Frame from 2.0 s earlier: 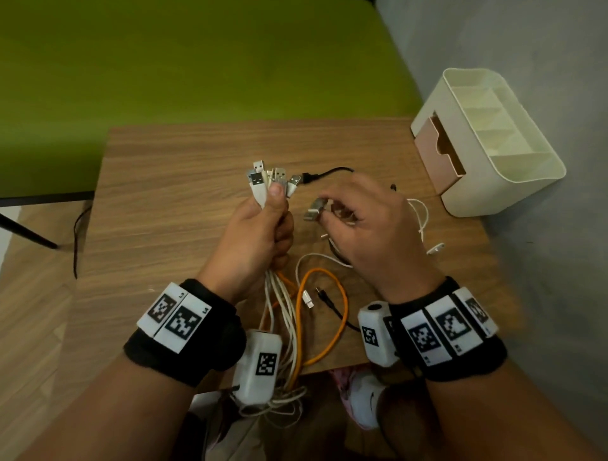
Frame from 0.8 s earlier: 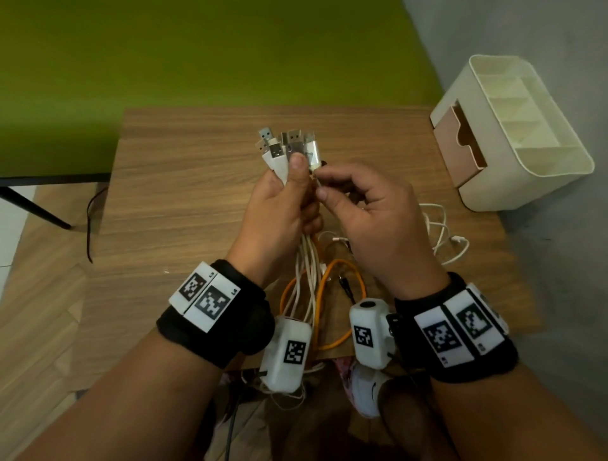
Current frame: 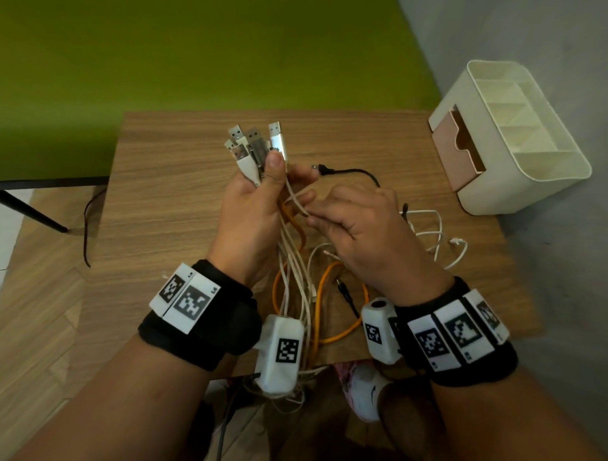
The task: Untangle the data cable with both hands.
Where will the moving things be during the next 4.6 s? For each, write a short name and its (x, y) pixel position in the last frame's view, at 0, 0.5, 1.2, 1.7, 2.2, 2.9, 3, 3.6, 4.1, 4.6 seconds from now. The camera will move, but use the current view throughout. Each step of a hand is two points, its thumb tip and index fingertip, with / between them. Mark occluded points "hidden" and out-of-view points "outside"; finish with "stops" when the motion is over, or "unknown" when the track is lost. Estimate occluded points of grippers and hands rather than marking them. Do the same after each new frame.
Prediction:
bundle of data cables: (290, 252) (269, 258) (268, 269) (258, 273) (282, 282) (272, 283) (273, 284) (270, 276) (273, 279) (279, 284)
white cable with silver plug: (304, 211) (327, 210) (345, 182) (339, 182) (326, 197) (342, 183) (337, 197) (336, 191) (335, 199) (326, 188)
left hand: (275, 154)/(301, 176) (268, 146)/(275, 150) (289, 171)/(278, 184) (282, 177)/(265, 187) (320, 192)/(326, 182) (307, 200)/(311, 204) (311, 206)/(314, 205) (308, 182)/(303, 187) (297, 175)/(295, 172) (316, 191)/(313, 203)
right hand: (310, 214)/(301, 208) (346, 186)/(353, 196) (357, 195)/(346, 192) (361, 188)/(354, 199) (329, 193)/(328, 198) (358, 182)/(350, 188) (349, 197)/(343, 203) (347, 193)/(349, 200) (349, 200)/(344, 201) (330, 185)/(330, 190)

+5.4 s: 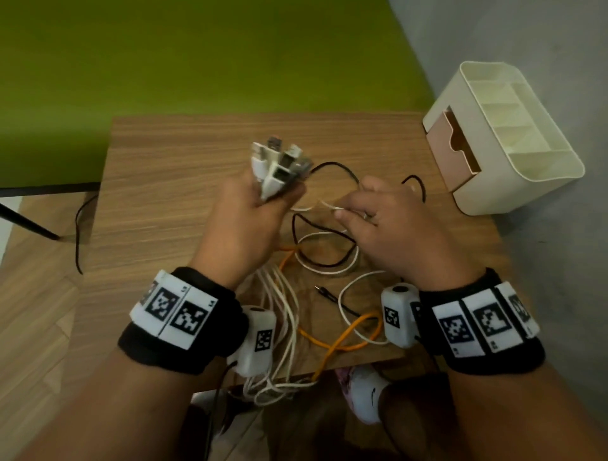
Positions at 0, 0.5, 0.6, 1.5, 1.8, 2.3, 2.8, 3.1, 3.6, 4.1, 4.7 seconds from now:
bundle of data cables: (276, 287) (250, 272) (252, 273) (262, 283) (282, 299) (267, 278) (283, 293) (276, 293) (269, 282) (273, 287) (262, 284)
white cable with silver plug: (330, 206) (322, 177) (322, 176) (320, 184) (319, 230) (323, 207) (343, 189) (328, 192) (324, 182) (317, 188) (328, 187)
left hand: (298, 186)/(307, 170) (259, 167)/(259, 182) (266, 180)/(270, 192) (282, 184)/(288, 190) (315, 207)/(318, 214) (277, 172)/(284, 186) (312, 195)/(316, 204) (298, 188)/(305, 191) (277, 171)/(277, 183) (293, 180)/(297, 190) (270, 158)/(277, 167)
right hand: (338, 205)/(331, 206) (352, 184)/(355, 195) (355, 181)/(352, 188) (349, 183)/(347, 196) (321, 207)/(319, 211) (359, 184)/(354, 197) (335, 185)/(333, 166) (344, 181)/(337, 191) (350, 181)/(347, 195) (336, 185)/(337, 196) (361, 171)/(354, 184)

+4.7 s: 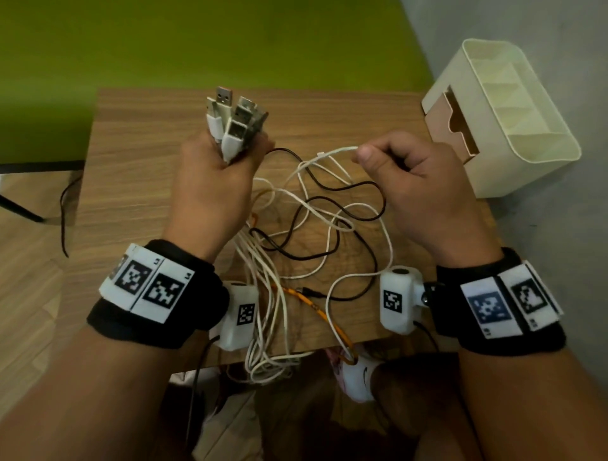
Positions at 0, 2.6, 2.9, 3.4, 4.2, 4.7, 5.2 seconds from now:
bundle of data cables: (258, 261) (222, 325) (217, 322) (224, 321) (242, 304) (260, 295) (298, 304)
white cable with silver plug: (328, 162) (325, 401) (289, 431) (319, 409) (313, 377) (319, 358) hidden
black USB cable: (333, 247) (333, 247) (333, 247) (333, 247) (358, 257) (356, 241) (331, 260)
left hand: (268, 129)/(275, 140) (150, 128)/(150, 186) (165, 130)/(166, 186) (195, 138)/(194, 194) (252, 142)/(241, 187) (248, 126)/(252, 179) (326, 147)/(298, 192)
right hand: (362, 145)/(354, 159) (325, 450)/outside outside (366, 359)/(376, 376) (354, 209)/(357, 218) (387, 159)/(377, 176) (328, 225)/(323, 241)

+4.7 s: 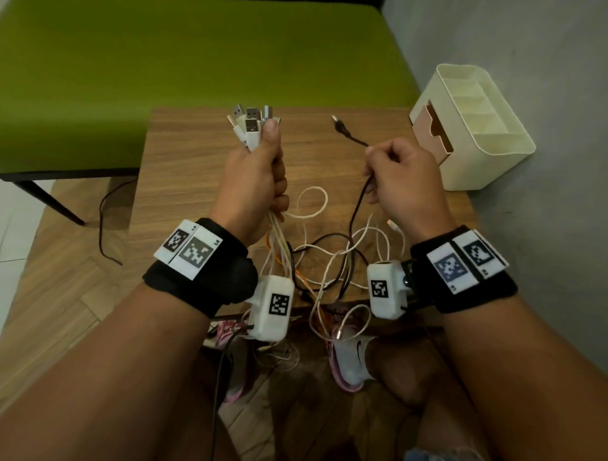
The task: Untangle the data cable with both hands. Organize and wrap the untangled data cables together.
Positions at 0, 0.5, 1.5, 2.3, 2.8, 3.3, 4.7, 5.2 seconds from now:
bundle of data cables: (278, 242) (305, 243) (346, 378) (294, 335) (337, 367) (316, 376) (303, 429) (332, 341)
black USB cable: (353, 221) (338, 230) (434, 400) (402, 345) (366, 364) (343, 397) hidden hidden
left hand: (272, 121)/(274, 157) (324, 133)/(306, 162) (327, 146)/(331, 237) (256, 128)/(250, 200) (339, 181)/(332, 243) (311, 180)/(301, 245) (338, 349)/(342, 371) (352, 313)/(367, 317)
right hand: (370, 146)/(363, 159) (326, 184)/(322, 193) (420, 351)/(422, 376) (423, 353)/(430, 337) (350, 359)/(354, 271) (342, 390)/(348, 324) (312, 335)/(295, 291) (329, 298)/(311, 274)

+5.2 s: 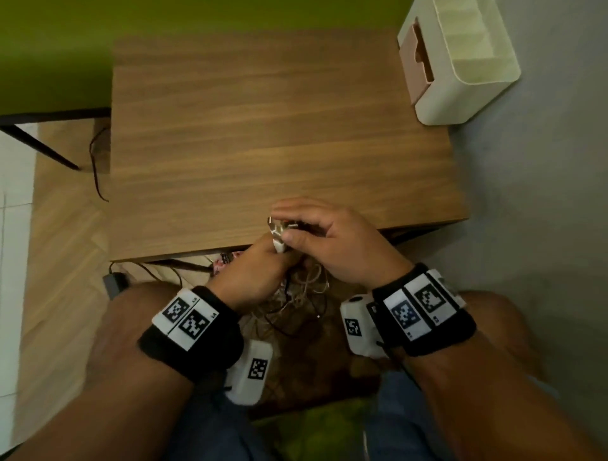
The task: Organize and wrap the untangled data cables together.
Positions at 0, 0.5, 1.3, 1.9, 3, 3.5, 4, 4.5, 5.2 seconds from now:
bundle of data cables: (290, 266) (294, 334) (273, 319) (277, 298) (279, 315) (284, 281) (306, 244) (342, 215) (356, 194)
thin white cable: hidden hidden (308, 302) (316, 290) (317, 311) (352, 296) (342, 229) (385, 201) (418, 182)
left hand: (309, 243)/(323, 246) (308, 301)/(319, 319) (279, 294)/(277, 304) (279, 286)/(276, 296) (290, 256)/(285, 272) (296, 216)/(295, 228) (317, 168)/(331, 186) (358, 127)/(377, 144) (358, 117)/(371, 143)
right hand: (285, 230)/(271, 209) (289, 308)/(281, 268) (306, 282)/(304, 284) (321, 282)/(329, 274) (319, 294)/(316, 283) (362, 269)/(357, 237) (348, 199)/(345, 167) (389, 149)/(392, 117) (434, 146)/(445, 121)

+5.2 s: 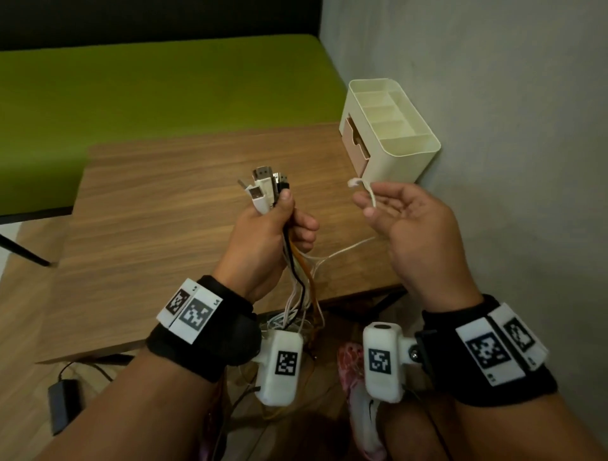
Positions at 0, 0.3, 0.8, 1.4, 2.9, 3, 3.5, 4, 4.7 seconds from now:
bundle of data cables: (295, 261) (304, 275) (301, 271) (335, 258) outside outside outside outside (222, 353)
thin white cable: (356, 244) (329, 242) (320, 247) hidden hidden hidden hidden hidden hidden
left hand: (288, 190)/(301, 211) (303, 198)/(313, 213) (308, 203)/(306, 220) (338, 100)/(334, 138) (409, 424)/(482, 428) (394, 404)/outside (379, 410)/(380, 449) unknown
right hand: (365, 210)/(367, 186) (322, 222)/(322, 208) (318, 234)/(313, 225) (289, 273)/(298, 255) (228, 375)/(202, 319) (200, 378)/(198, 305) unknown

